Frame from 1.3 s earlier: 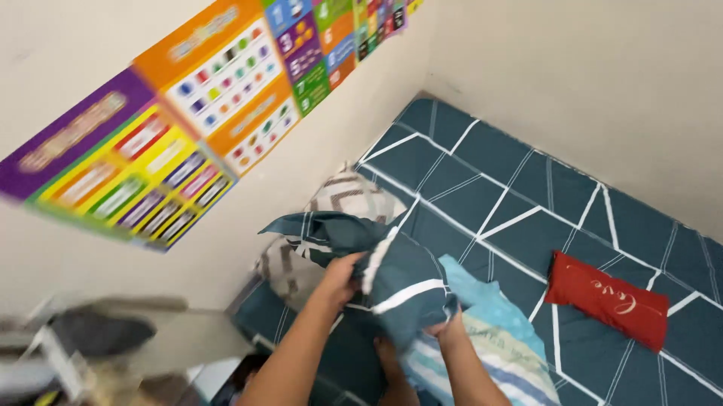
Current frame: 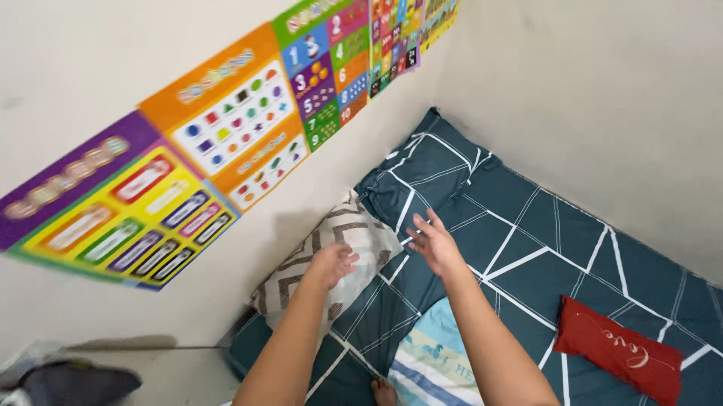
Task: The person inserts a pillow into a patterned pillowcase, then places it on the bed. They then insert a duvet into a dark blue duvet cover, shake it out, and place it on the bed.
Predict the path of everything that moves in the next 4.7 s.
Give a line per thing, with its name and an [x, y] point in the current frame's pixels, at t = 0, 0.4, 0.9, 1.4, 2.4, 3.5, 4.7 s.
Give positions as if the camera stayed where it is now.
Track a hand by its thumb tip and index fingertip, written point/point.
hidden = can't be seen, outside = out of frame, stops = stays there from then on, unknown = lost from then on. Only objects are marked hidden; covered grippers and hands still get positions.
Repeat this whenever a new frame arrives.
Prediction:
left hand: [344, 246]/[347, 246] [259, 326]/[266, 294] outside outside unknown
right hand: [418, 221]/[427, 211] [353, 325]/[360, 275] outside outside unknown

